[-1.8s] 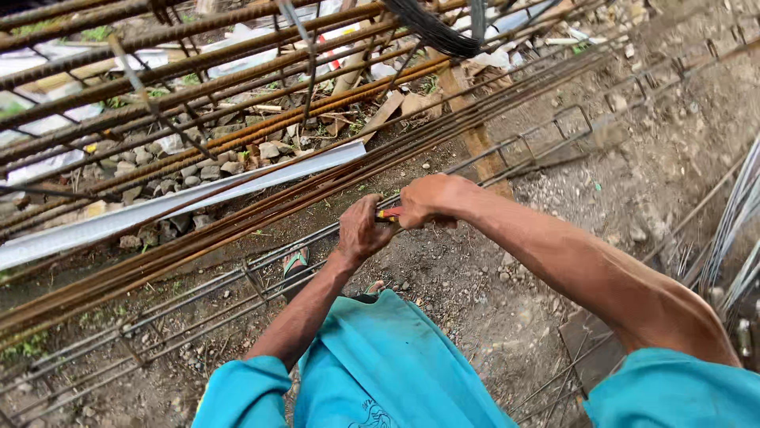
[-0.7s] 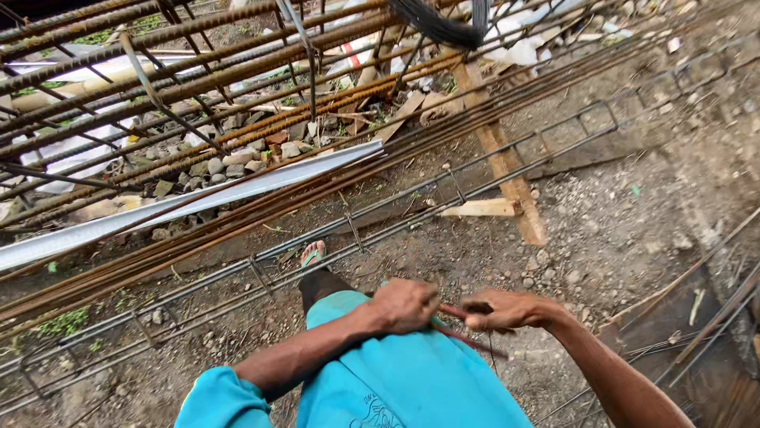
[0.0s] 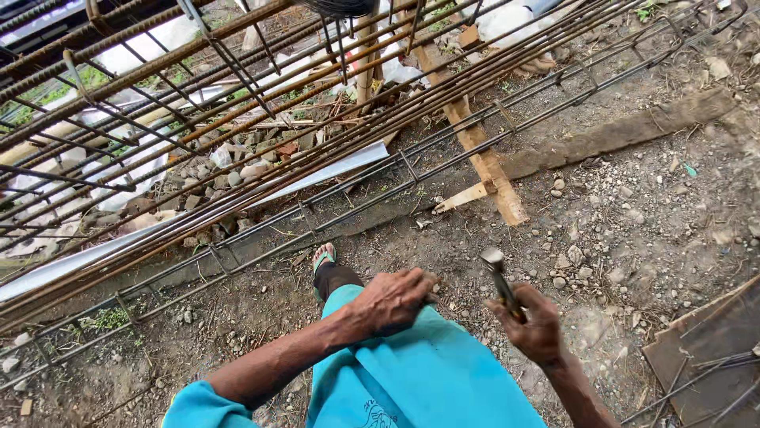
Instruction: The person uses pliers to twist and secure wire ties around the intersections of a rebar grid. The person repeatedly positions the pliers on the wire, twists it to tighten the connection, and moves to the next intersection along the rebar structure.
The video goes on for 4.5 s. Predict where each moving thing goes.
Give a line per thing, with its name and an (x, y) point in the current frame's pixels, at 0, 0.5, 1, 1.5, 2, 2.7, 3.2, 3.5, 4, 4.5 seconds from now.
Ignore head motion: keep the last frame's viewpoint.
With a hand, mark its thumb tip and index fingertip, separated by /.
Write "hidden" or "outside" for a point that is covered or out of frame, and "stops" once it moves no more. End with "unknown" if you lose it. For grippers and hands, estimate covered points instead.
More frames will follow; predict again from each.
red-handled pliers: (506, 292) (478, 284) (455, 240) (436, 215) (430, 218) (425, 192) (450, 207) (448, 208) (448, 203) (446, 198)
thin piece of tie wire: (448, 308) (444, 276) (428, 197) (415, 185) (415, 185) (413, 181) (419, 183) (413, 186) (413, 184) (412, 179)
left hand: (433, 298)/(432, 283) (440, 284)/(434, 286) (411, 187)/(410, 168) (403, 175)/(402, 162) (421, 169)/(416, 163) (419, 174)/(422, 172) (423, 196)/(422, 195) (410, 195)/(401, 182) (405, 193)/(405, 192) (402, 171)/(400, 168)
right hand: (492, 308)/(506, 312) (456, 281)/(455, 282) (440, 209)/(441, 212) (417, 198)/(418, 196) (414, 197)/(414, 200) (418, 192)/(411, 190) (426, 186)/(421, 185) stops

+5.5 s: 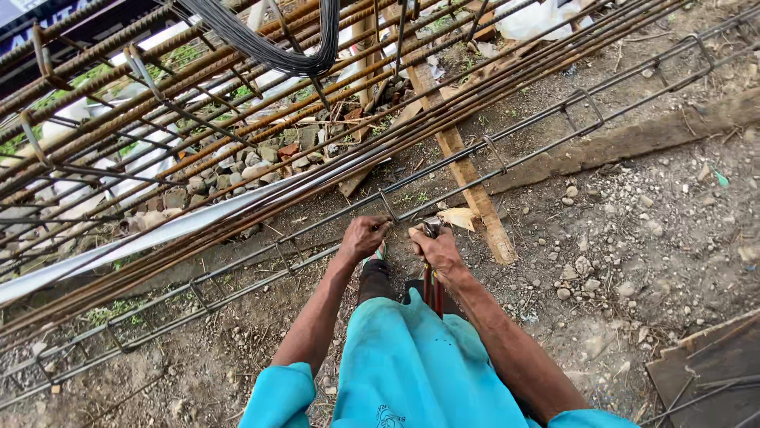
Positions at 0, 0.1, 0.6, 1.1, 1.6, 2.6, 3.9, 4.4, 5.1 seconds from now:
red-handled pliers: (431, 262) (429, 262) (422, 287) (426, 279) (427, 283) (412, 284) (428, 267) (428, 276) (519, 272)
left hand: (388, 224)/(391, 221) (391, 223)/(391, 220) (393, 222)/(394, 221) (393, 222)/(393, 218) (393, 244)/(394, 241) (388, 242)/(393, 240) (428, 229)/(428, 244) (430, 234)/(431, 250) (529, 236)/(536, 238)
right hand: (410, 233)/(408, 236) (407, 235)/(407, 238) (393, 256)/(397, 251) (378, 271)/(394, 262) (410, 283)/(413, 278) (407, 283)/(385, 258) (430, 295)/(432, 292) (416, 304)/(418, 306) (493, 288)/(493, 269)

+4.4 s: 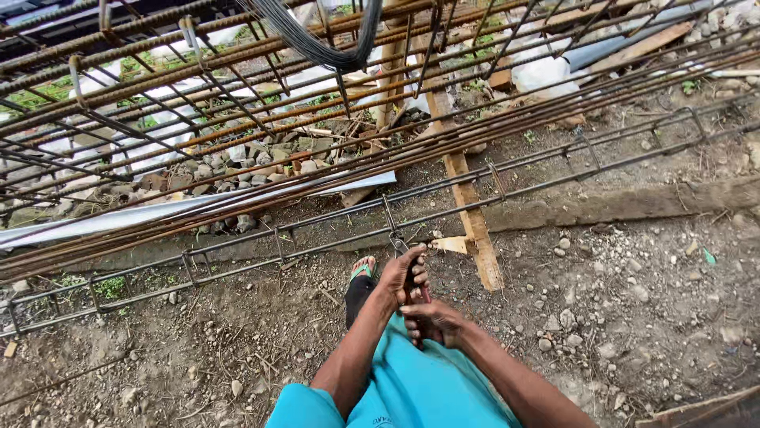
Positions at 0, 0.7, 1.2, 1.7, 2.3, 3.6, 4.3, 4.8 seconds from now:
red-handled pliers: (416, 283) (504, 289) (610, 296) (525, 231) (535, 201) (529, 167) (506, 174) (510, 172)
thin piece of tie wire: hidden hidden hidden hidden hidden (497, 158) (478, 167) (481, 171)
left hand: (424, 242)/(422, 258) (518, 253)/(524, 259) (495, 222)/(510, 230) (514, 171)/(534, 181) (513, 158)/(524, 175) (491, 163)/(493, 169) (474, 140)/(481, 149) (481, 170)/(484, 173)
right hand: (400, 308)/(401, 311) (476, 302)/(479, 284) (590, 289)/(593, 277) (517, 226)/(507, 229) (523, 208)/(524, 210) (508, 150)/(512, 147) (496, 182)/(500, 180) (493, 176)/(502, 180)

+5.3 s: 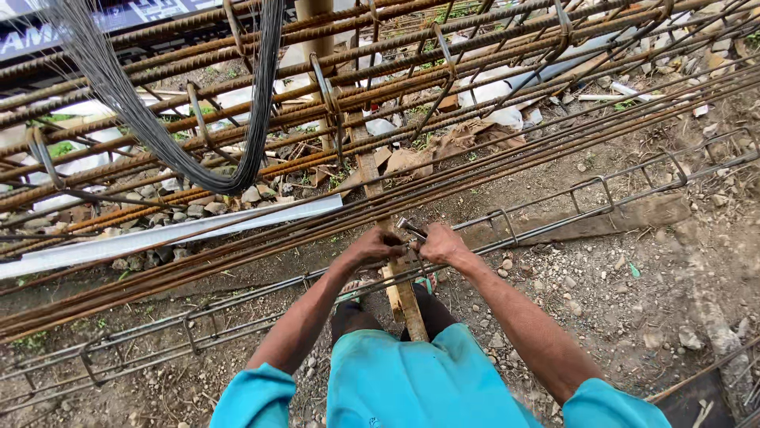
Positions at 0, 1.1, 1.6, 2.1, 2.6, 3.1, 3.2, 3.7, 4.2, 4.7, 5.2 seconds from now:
red-handled pliers: (420, 235) (417, 234) (424, 233) (443, 254) (399, 230) (417, 236) (443, 257) (462, 223) (463, 207) (444, 197) (444, 197)
left hand: (406, 250)/(402, 248) (404, 250)/(403, 236) (406, 238)/(401, 231) (404, 245)/(407, 238) (405, 251)/(401, 228) (406, 242)/(402, 238) (406, 243)/(405, 241) (404, 231)/(405, 230) (410, 232)/(407, 232) (402, 230)/(399, 229) (438, 226)/(425, 216)
right hand: (418, 250)/(424, 237) (415, 253)/(419, 248) (428, 253)/(427, 242) (418, 242)/(423, 243) (406, 246)/(406, 239) (426, 254)/(433, 251) (414, 251)/(416, 252) (471, 246)/(456, 211) (453, 223)/(441, 226) (434, 216)/(438, 216) (433, 214)/(446, 202)

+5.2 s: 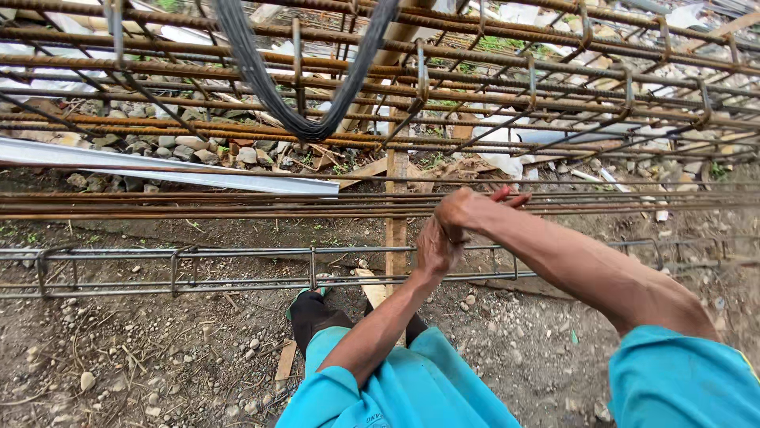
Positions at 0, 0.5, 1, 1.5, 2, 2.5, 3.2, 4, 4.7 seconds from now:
red-handled pliers: (475, 212) (463, 203) (477, 205) (479, 227) (481, 218) (494, 246) (490, 406) outside (542, 347)
left hand: (464, 236)/(455, 222) (467, 227)/(458, 224) (480, 235)/(469, 234) (484, 246)/(480, 237) (474, 245)/(475, 237) (483, 269)/(478, 264) (418, 303)/(418, 303) (505, 394)/(504, 397) (497, 260)/(483, 271)
right hand: (460, 224)/(474, 216) (469, 203)/(454, 187) (497, 209)/(490, 195) (504, 222)/(509, 216) (503, 214)/(489, 200) (520, 258)/(512, 239) (475, 417)/(480, 408) outside/(527, 427) (536, 337)/(528, 341)

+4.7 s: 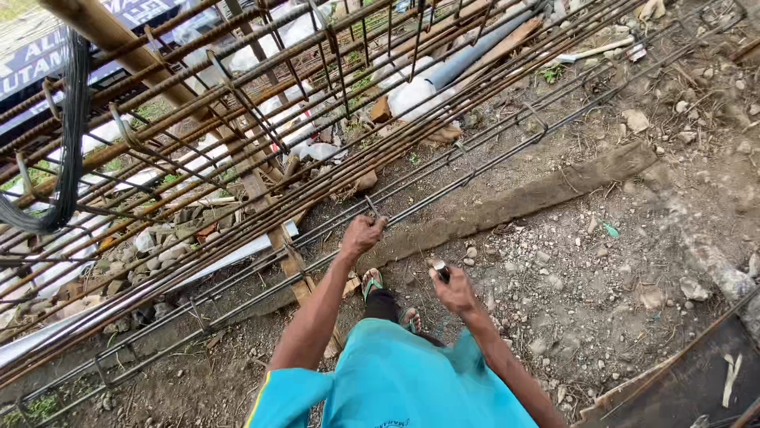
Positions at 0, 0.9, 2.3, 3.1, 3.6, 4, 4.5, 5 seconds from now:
red-handled pliers: (444, 275) (417, 248) (404, 233) (416, 246) (404, 277) (419, 265) (454, 263) (414, 271)
right hand: (430, 270)/(431, 277) (389, 230)/(391, 230) (391, 226)/(389, 230) (388, 236)/(391, 229) (390, 238)/(387, 241) (394, 235)/(394, 237) (443, 228)/(442, 240) (409, 276)/(396, 263)

